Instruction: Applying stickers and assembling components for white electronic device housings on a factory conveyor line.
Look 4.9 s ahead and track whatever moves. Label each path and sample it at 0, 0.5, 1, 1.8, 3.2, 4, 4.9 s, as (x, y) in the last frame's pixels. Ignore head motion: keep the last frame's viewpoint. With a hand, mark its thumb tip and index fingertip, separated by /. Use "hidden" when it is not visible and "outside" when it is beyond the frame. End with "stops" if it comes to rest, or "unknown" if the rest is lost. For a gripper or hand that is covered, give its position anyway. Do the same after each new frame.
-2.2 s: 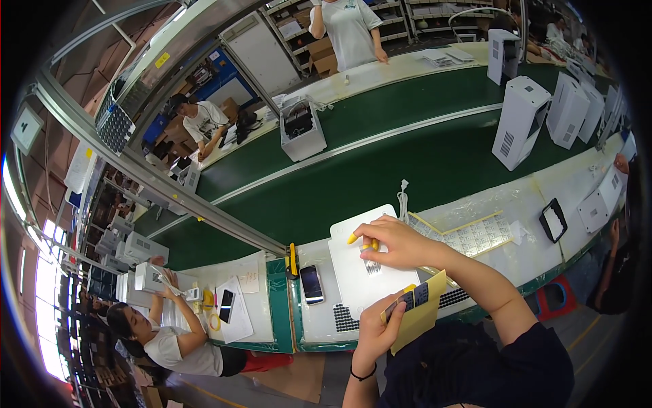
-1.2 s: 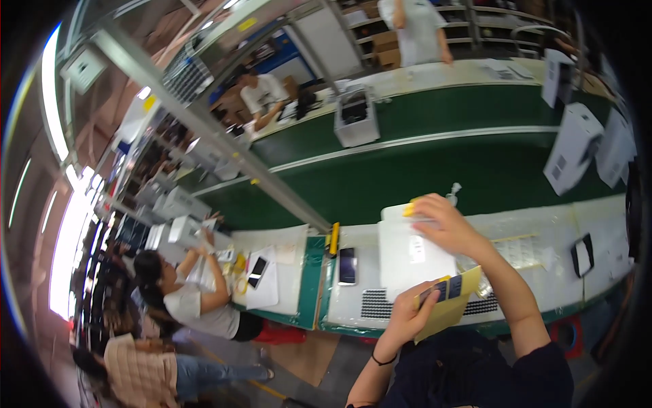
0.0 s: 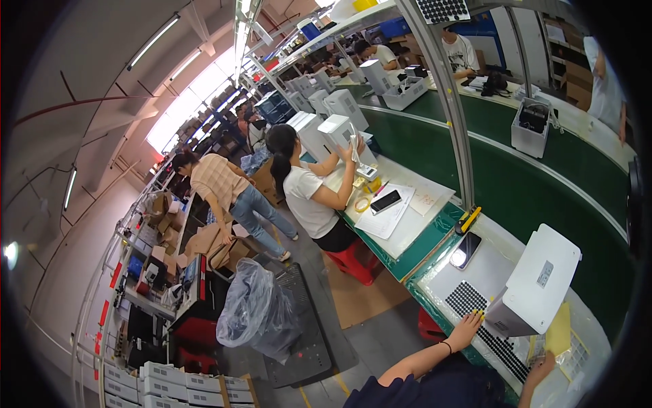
left hand: (471, 332)/(481, 316) (474, 324)/(482, 312) (471, 316)/(476, 310) (474, 312)/(482, 305) (519, 231)/(516, 231) (536, 234)/(535, 231) (540, 229)/(538, 225)
right hand: (541, 359)/(550, 353) (511, 362)/(514, 358) (509, 357)/(511, 355) (531, 338)/(537, 337) (561, 252)/(571, 246) (565, 247)/(570, 240) (565, 247)/(570, 242)

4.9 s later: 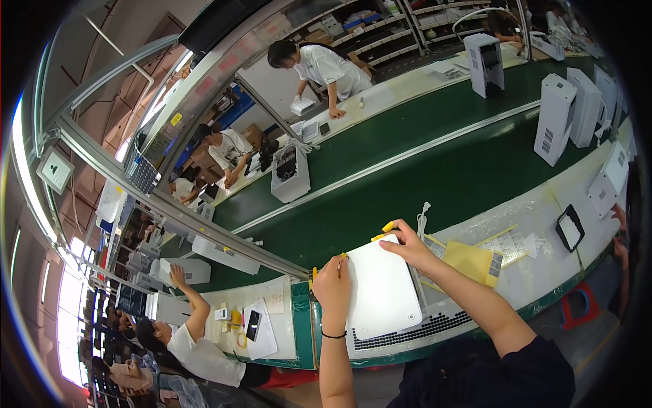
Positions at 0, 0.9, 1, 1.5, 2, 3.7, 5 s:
white device housing with power cord: (381, 289) (380, 288) (380, 288) (380, 288) (380, 288) (386, 270) (390, 170)
left hand: (345, 260)/(341, 259) (332, 315)/(308, 306) (333, 330)/(313, 322) (351, 339)/(328, 328) (361, 336)/(348, 323) (359, 305)/(332, 297) (424, 329)/(412, 318)
right hand: (380, 244)/(385, 231) (403, 257)/(405, 244) (414, 281)/(416, 272) (415, 321)/(418, 312) (417, 329)/(421, 319) (389, 258)/(392, 229) (403, 172)/(410, 158)

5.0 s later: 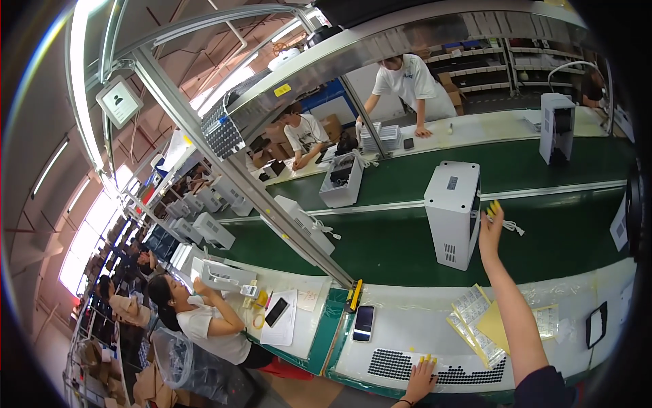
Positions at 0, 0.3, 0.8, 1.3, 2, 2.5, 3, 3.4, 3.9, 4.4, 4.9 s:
yellow label backing sheet: (493, 325) (493, 325) (506, 328) (506, 327) (503, 326) (501, 326) (490, 326) (488, 353) (455, 384) (452, 386) (456, 375)
left hand: (437, 375)/(432, 361) (436, 377)/(434, 363) (436, 374)/(436, 359) (432, 378)/(434, 364) (429, 379)/(431, 365) (429, 379)/(431, 365) (426, 375)/(428, 362) (441, 366)/(437, 349) (446, 361)/(452, 358) (444, 363)/(449, 362) (437, 354)/(443, 349)
right hand: (482, 218)/(492, 206) (490, 340)/(498, 328) (491, 346)/(494, 346) (487, 352)/(492, 352) (519, 346)/(533, 348) (510, 349)/(522, 346) (510, 343)/(514, 340) (500, 350)/(503, 347) (480, 358)/(483, 352) (476, 360)/(479, 357) (474, 374)/(482, 371)

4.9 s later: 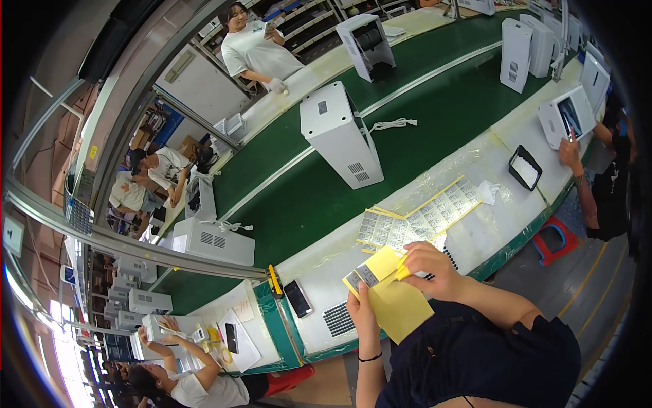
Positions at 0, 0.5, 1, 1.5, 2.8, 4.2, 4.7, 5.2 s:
yellow label backing sheet: (391, 294) (400, 289) (415, 242) stops
small silver label: hidden (396, 227) (439, 201) (418, 236) (420, 255) stops
left hand: (362, 286)/(366, 279) (373, 279)/(378, 273) (384, 288)/(379, 282) (389, 298)/(390, 296) (379, 301)/(384, 300) unknown
right hand: (403, 284)/(407, 277) (402, 257)/(416, 217) (436, 227)/(451, 199) (427, 237)/(431, 224) (428, 243)/(421, 246) stops

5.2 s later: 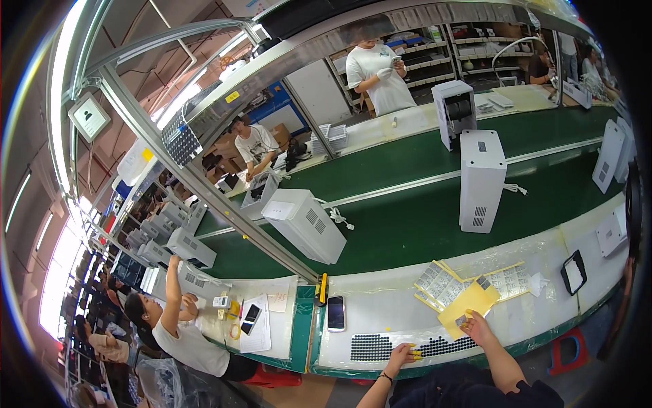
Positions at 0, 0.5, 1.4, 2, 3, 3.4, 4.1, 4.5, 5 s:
white device housing with power cord: (304, 226) (304, 226) (297, 204) (298, 197) (366, 241) (348, 259) (371, 248) (388, 285) (379, 276)
small silver label: (461, 320) (463, 322) (463, 316) (404, 228) (402, 253) (402, 262) hidden hidden (471, 219)
left hand: (409, 347)/(412, 347) (401, 340)/(405, 340) (290, 209)/(281, 220) (297, 212)/(283, 210) (321, 251)/(339, 245) (330, 288)/(330, 279) (380, 297)/(339, 272) (384, 321)/(363, 301) (378, 332)/(354, 300)
right hand: (473, 313)/(467, 313) (473, 313)/(467, 313) (472, 318)/(475, 313) (404, 230)/(419, 226) (391, 246)/(410, 250) (402, 261)/(414, 262) (426, 237)/(422, 234) (421, 256)/(419, 257) (475, 222)/(490, 212)

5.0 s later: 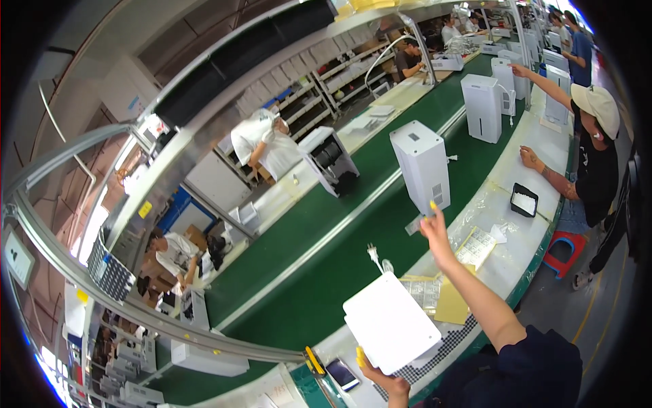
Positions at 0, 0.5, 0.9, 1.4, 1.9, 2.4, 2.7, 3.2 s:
small silver label: (415, 224) (387, 324) (384, 326) (382, 326) hidden hidden hidden hidden
left hand: (401, 368)/(356, 357) (384, 358)/(354, 349) (382, 359)/(352, 349) (380, 359)/(351, 349) (380, 362)/(351, 348) (384, 360)/(353, 346) (383, 359)/(352, 347) (390, 369)/(380, 367)
right hand: (420, 225)/(427, 209) (377, 316)/(370, 295) (375, 319)/(367, 298) (372, 319)/(365, 299) (372, 321)/(362, 303) (372, 323)/(365, 315) (370, 321)/(363, 304) (406, 288)/(403, 279)

